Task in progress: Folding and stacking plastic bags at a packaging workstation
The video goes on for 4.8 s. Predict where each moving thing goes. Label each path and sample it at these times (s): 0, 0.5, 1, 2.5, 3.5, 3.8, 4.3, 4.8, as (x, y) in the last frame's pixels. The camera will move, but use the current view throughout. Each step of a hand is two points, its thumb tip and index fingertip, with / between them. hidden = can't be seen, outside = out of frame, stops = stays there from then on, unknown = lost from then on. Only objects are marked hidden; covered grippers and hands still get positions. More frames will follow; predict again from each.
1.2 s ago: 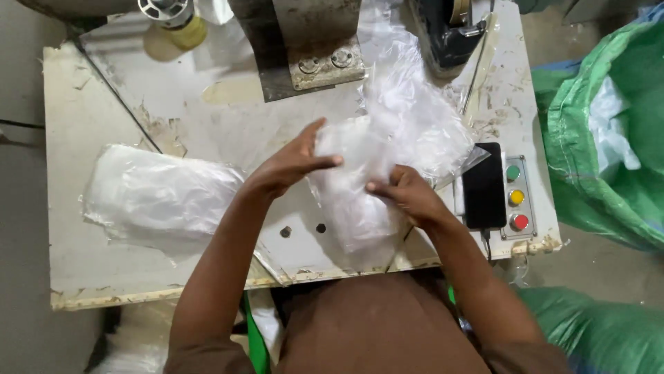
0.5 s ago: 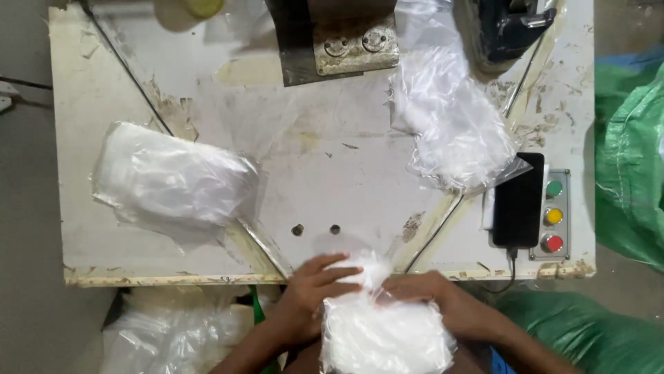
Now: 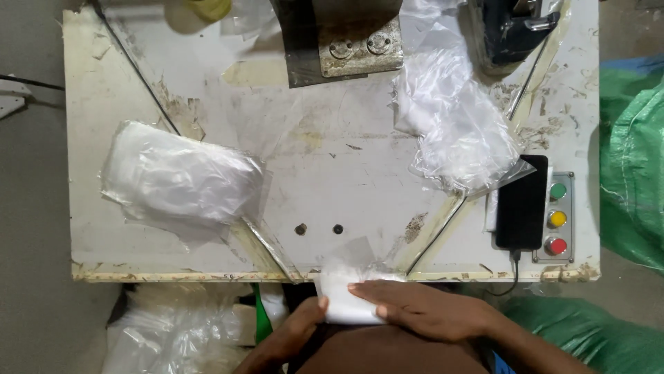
folded bundle of clear plastic bags: (355, 291) (361, 245) (340, 226) (339, 211) (361, 204) (356, 225) (363, 222) (388, 268)
left hand: (327, 298)/(352, 294) (350, 241)/(334, 218) (314, 215)/(296, 178) (358, 203)/(363, 199) (365, 217)/(345, 179) (357, 216)/(346, 178) (362, 222)/(344, 189) (371, 242)/(367, 235)
right hand: (379, 311)/(351, 290) (368, 245)/(377, 246) (364, 227)/(365, 209) (367, 219)/(365, 209) (384, 207)/(385, 176) (350, 234)/(352, 188) (375, 219)/(375, 190) (385, 237)/(382, 236)

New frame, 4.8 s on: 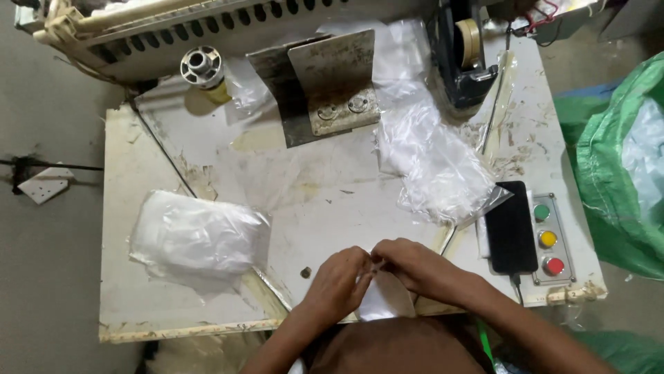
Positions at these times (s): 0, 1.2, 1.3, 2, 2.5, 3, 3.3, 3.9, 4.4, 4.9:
folded bundle of clear plastic bags: (382, 295) (363, 226) (369, 228) (412, 280) (393, 270) stops
loose stack of clear plastic bags: (436, 166) (436, 166) (436, 166) (436, 166) (428, 159) (411, 173) (437, 157) (350, 183) (363, 312) (362, 336)
left hand: (368, 273)/(363, 267) (357, 253)/(364, 240) (360, 252)/(370, 241) (399, 265)/(401, 255) (409, 194)/(404, 190) (349, 193)/(348, 190) (372, 181)/(373, 183) (337, 238)/(343, 217) (332, 339)/(341, 349) (350, 351)/(338, 313)
right hand: (380, 267)/(377, 267) (492, 62)/(481, 79) (485, 93)/(481, 109) (434, 238)/(463, 206) (423, 162)/(436, 148) (423, 186)/(419, 171) (444, 162)/(444, 148) (372, 223)/(369, 200) (396, 302)/(383, 268) (370, 301)/(349, 316)

